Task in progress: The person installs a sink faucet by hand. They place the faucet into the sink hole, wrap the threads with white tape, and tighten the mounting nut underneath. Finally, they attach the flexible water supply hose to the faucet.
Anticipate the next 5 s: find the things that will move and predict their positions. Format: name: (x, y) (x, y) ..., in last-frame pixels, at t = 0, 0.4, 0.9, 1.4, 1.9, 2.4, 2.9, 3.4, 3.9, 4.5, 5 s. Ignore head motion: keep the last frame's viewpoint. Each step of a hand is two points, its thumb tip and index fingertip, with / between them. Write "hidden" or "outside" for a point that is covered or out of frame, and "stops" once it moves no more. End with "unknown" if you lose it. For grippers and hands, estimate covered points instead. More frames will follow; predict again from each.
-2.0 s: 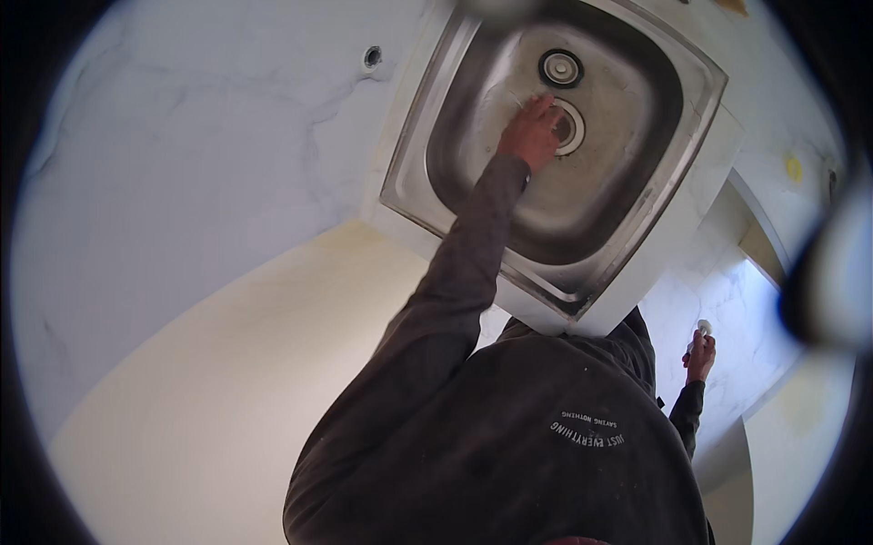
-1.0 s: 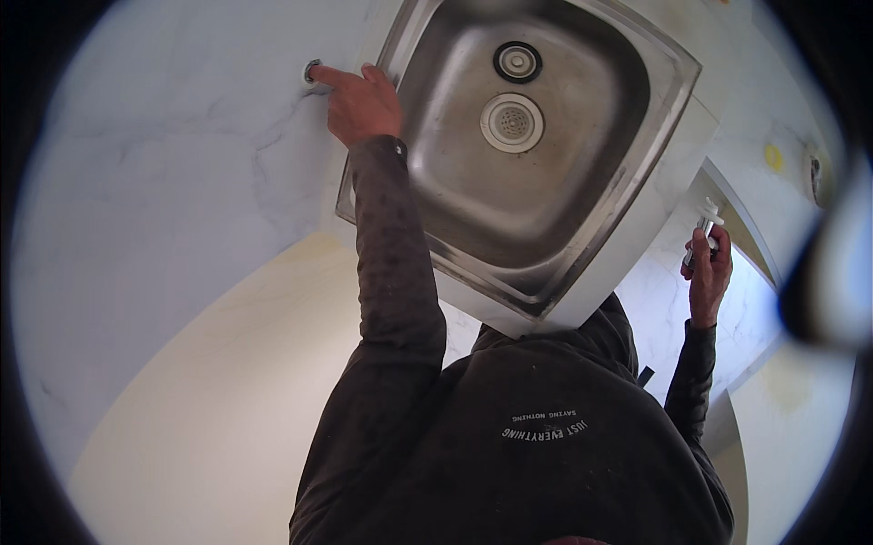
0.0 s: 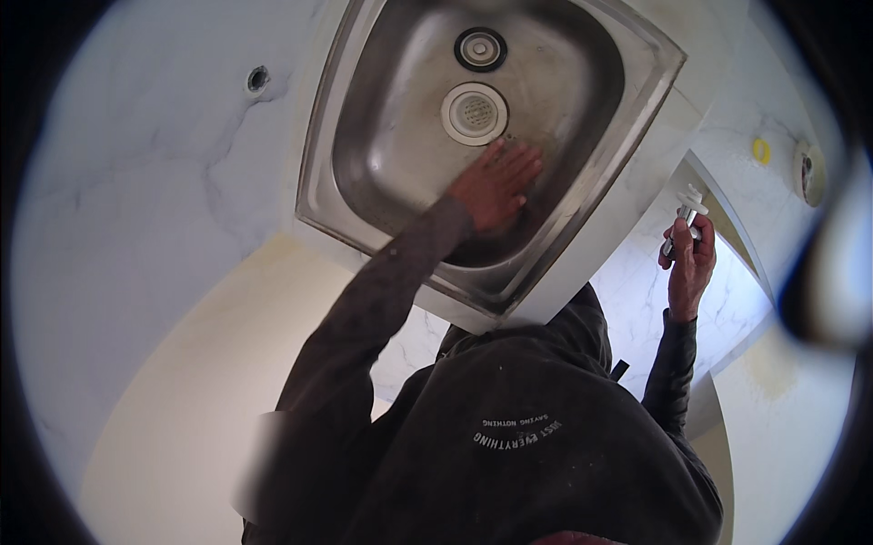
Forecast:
chrome faucet body with white flange: (686, 219) (694, 213) (695, 199) (639, 150) (634, 147) (629, 138) (614, 124) (574, 181) (567, 265) (754, 194) (664, 133)
round metal sink strainer with black rim: (480, 49) (480, 49) (480, 49) (480, 49) (553, 57) (548, 107) stops
left hand: (524, 201)/(539, 163) (547, 136)/(537, 93) (466, 118)/(433, 85) (544, 161)/(548, 125) (527, 73)/(510, 35) (475, 166)/(445, 133) (504, 97)/(501, 64) (488, 187)/(484, 155) (563, 279)/(582, 229) (748, 178)/(716, 82) (674, 147)/(642, 93)
right hand: (684, 221)/(680, 219) (689, 214)/(689, 205) (691, 207)/(688, 186) (624, 159)/(634, 145) (613, 155)/(627, 142) (611, 149)/(623, 140) (601, 140)/(614, 129) (559, 210)/(575, 172) (567, 312)/(582, 277) (801, 182)/(783, 142) (692, 105)/(678, 93)

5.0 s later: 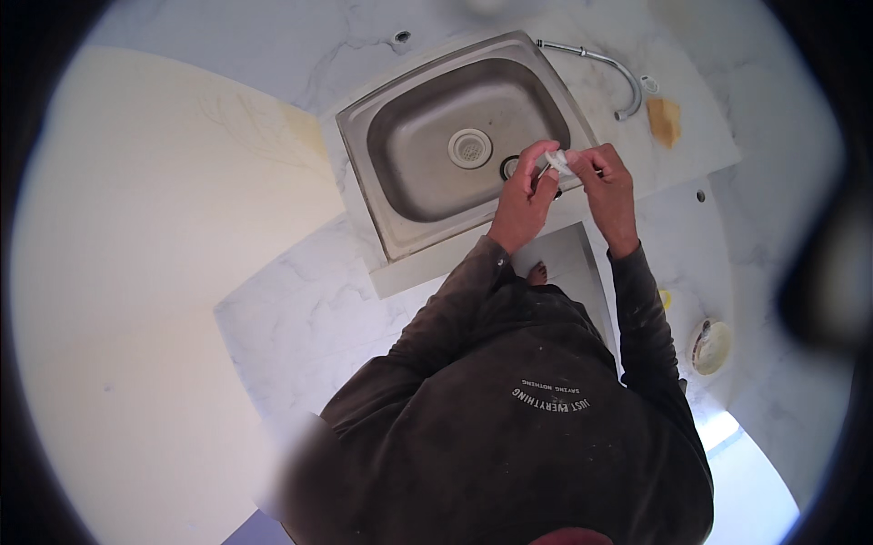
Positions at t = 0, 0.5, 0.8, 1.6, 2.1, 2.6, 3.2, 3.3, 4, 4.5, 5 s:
chrome faucet body with white flange: (551, 166) (456, 163) (458, 164) (507, 180) (509, 145) (513, 156) (525, 149) (516, 157) (437, 180) (455, 87) (496, 71)
yellow plastic ring: (666, 298) (666, 298) (666, 298) (654, 305) (701, 204) (662, 267) stops
white thread seal tape spool: (649, 84) (649, 84) (649, 84) (649, 84) (649, 84) (649, 84) (649, 84) (650, 80) (615, 53) (515, 75) (549, 61)
left hand: (552, 171)/(550, 144) (456, 162)/(464, 152) (472, 172)/(473, 162) (512, 191)/(513, 183) (529, 167)/(516, 141) (507, 139)/(519, 135) (537, 163)/(535, 151) (532, 171)/(529, 163) (468, 179)/(463, 175) (502, 94)/(490, 53) (532, 93)/(516, 41)
right hand: (571, 155)/(573, 157) (543, 132)/(539, 122) (636, 212)/(637, 200) (632, 309)/(642, 307) (690, 218)/(682, 212) (644, 270)/(650, 269) (676, 126)/(679, 120) (659, 97)/(660, 90) (635, 58)/(617, 48) (532, 100)/(521, 78) (569, 87)/(563, 37)

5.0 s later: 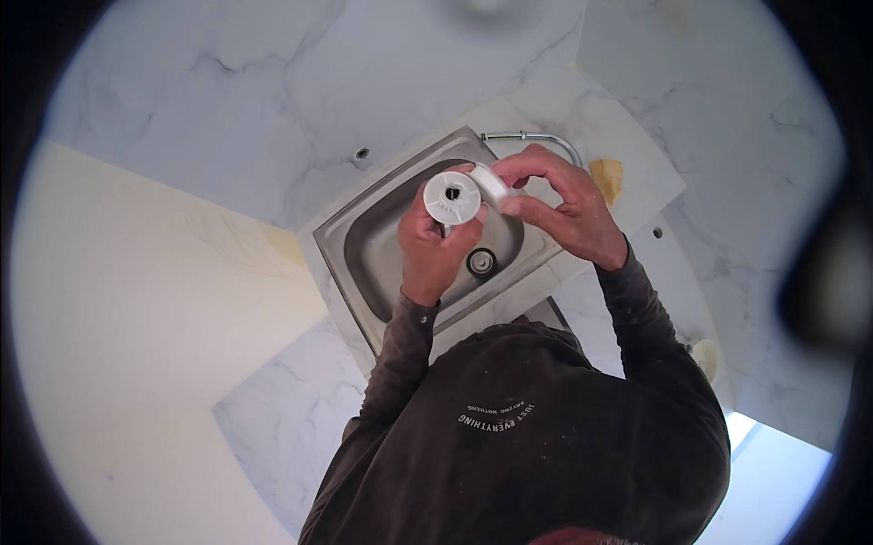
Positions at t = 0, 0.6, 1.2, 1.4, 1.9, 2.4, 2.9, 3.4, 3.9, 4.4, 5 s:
chrome faucet body with white flange: (452, 202) (450, 201) (411, 203) (416, 193) (473, 186) (479, 190) (487, 184) (490, 180) (489, 172) (497, 182) (487, 194)
white thread seal tape spool: (490, 185) (473, 171) (455, 182) (467, 172) (499, 141) (490, 149) (555, 143) (549, 124) (555, 138) (572, 133) (536, 130)
left hand: (482, 214)/(463, 171) (474, 211)/(445, 165) (440, 193)/(432, 170) (442, 183)/(441, 160) (480, 182)/(451, 171) (491, 182)/(488, 201) (513, 199)/(463, 157) (514, 201)/(465, 145) (506, 183)/(467, 144) (512, 192)/(496, 182) (503, 204)/(487, 188)
right hand: (507, 208)/(496, 167) (500, 197)/(491, 183) (520, 172)/(506, 155) (493, 186)/(481, 159) (516, 166)/(504, 148) (509, 152)/(493, 147) (533, 168)/(524, 130) (529, 163)/(523, 154) (526, 170)/(526, 169) (541, 155)/(533, 142) (515, 152)/(511, 149)

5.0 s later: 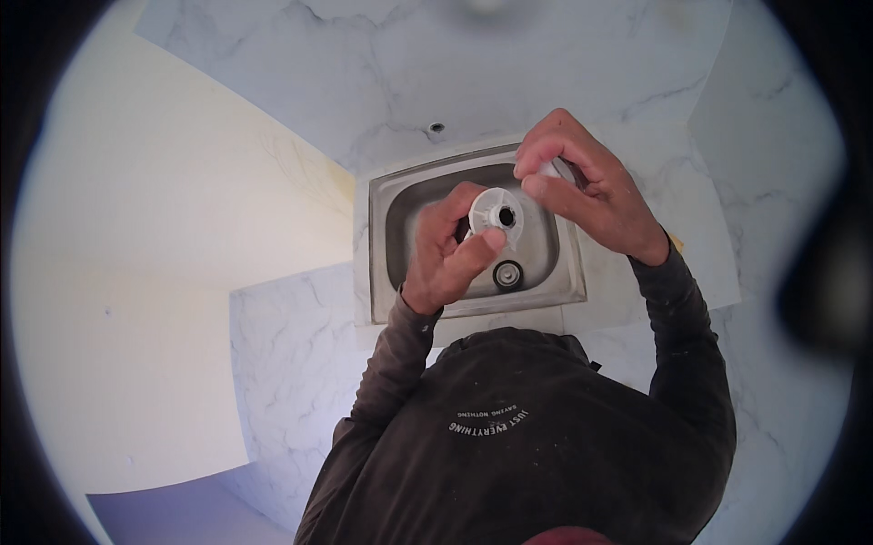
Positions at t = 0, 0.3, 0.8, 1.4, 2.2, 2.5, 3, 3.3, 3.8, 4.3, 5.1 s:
chrome faucet body with white flange: (494, 218) (503, 217) (503, 208) (499, 185) (528, 250) (532, 261) (498, 218) (518, 214) (508, 229) (503, 220) (499, 190)
white thread seal tape spool: (554, 173) (560, 192) (566, 190) (568, 199) (562, 237) (539, 226) (525, 186) (511, 174) (506, 170) (497, 159) (521, 150)
left hand: (501, 234)/(501, 211) (510, 234)/(511, 212) (508, 223)/(512, 206) (517, 205)/(484, 161) (524, 268)/(535, 249) (518, 257)/(531, 256) (500, 230)/(507, 180) (497, 215)/(510, 185) (504, 227)/(501, 192) (503, 233)/(496, 207) (492, 202)/(487, 168)
right hand: (533, 187)/(531, 182) (536, 204)/(533, 201) (543, 201)/(520, 184) (557, 236)/(574, 168) (571, 273)/(567, 246) (562, 252)/(541, 236) (548, 204)/(529, 189) (530, 197)/(514, 178) (533, 191)/(511, 176) (526, 187)/(507, 163) (543, 184)/(534, 155)

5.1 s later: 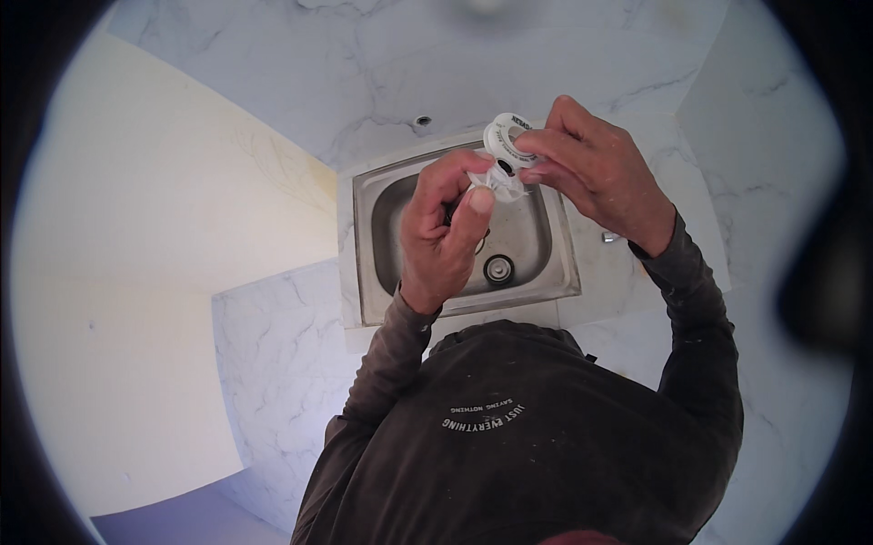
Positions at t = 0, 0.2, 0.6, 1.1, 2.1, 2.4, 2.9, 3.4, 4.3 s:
chrome faucet body with white flange: (491, 183) (475, 175) (445, 166) (449, 167) (481, 216) (480, 215) (454, 185) (454, 171) (497, 223)
white thread seal tape spool: (513, 140) (518, 144) (499, 149) (491, 172) (430, 175) (453, 153) (481, 147) (495, 183) (458, 147)
left hand: (484, 195)/(478, 159) (484, 187)/(464, 151) (468, 183)/(429, 145) (467, 186)/(444, 144) (481, 235)/(487, 192) (489, 235)/(480, 164) (467, 205)/(436, 147) (466, 194)/(446, 156) (485, 238)/(491, 221)
right hand: (536, 175)/(527, 145) (539, 179)/(530, 149) (520, 184)/(512, 151) (493, 160)/(506, 177) (490, 176)/(446, 174) (501, 176)/(466, 158) (501, 178)/(488, 149) (493, 192)/(508, 194) (505, 168)/(477, 152)

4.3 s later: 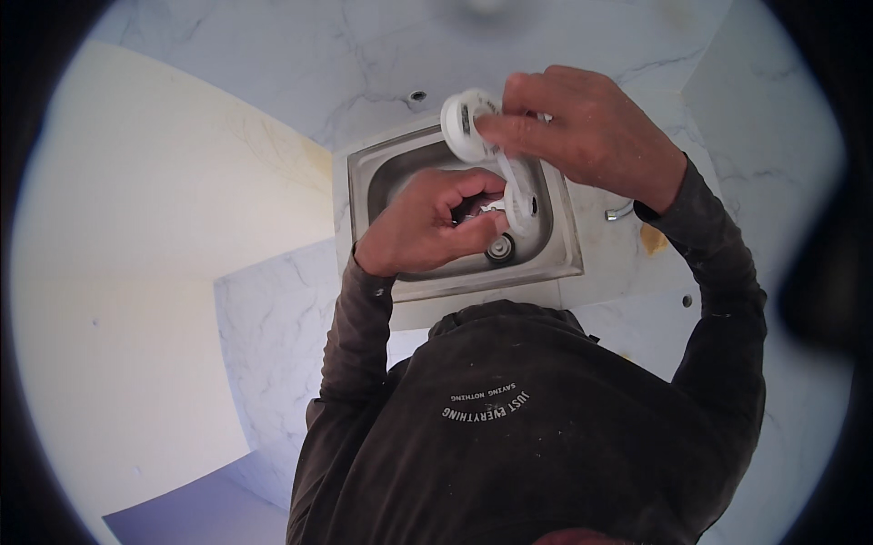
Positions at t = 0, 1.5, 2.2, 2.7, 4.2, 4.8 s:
chrome faucet body with white flange: (510, 206) (512, 207) (462, 159) (448, 233) (421, 221) (448, 230)
white thread seal tape spool: (472, 125) (490, 171) (433, 88) (428, 191) (444, 208) (408, 189)
left hand: (499, 223)/(503, 204) (505, 210)/(513, 187) (462, 167)/(474, 162) (441, 233)/(456, 237) (440, 222)/(438, 206) (444, 240)/(459, 234)
right hand: (522, 149)/(494, 131) (547, 190)/(517, 182) (475, 112)/(456, 95) (453, 201)/(436, 193) (468, 207)/(454, 223) (451, 190)/(422, 188)

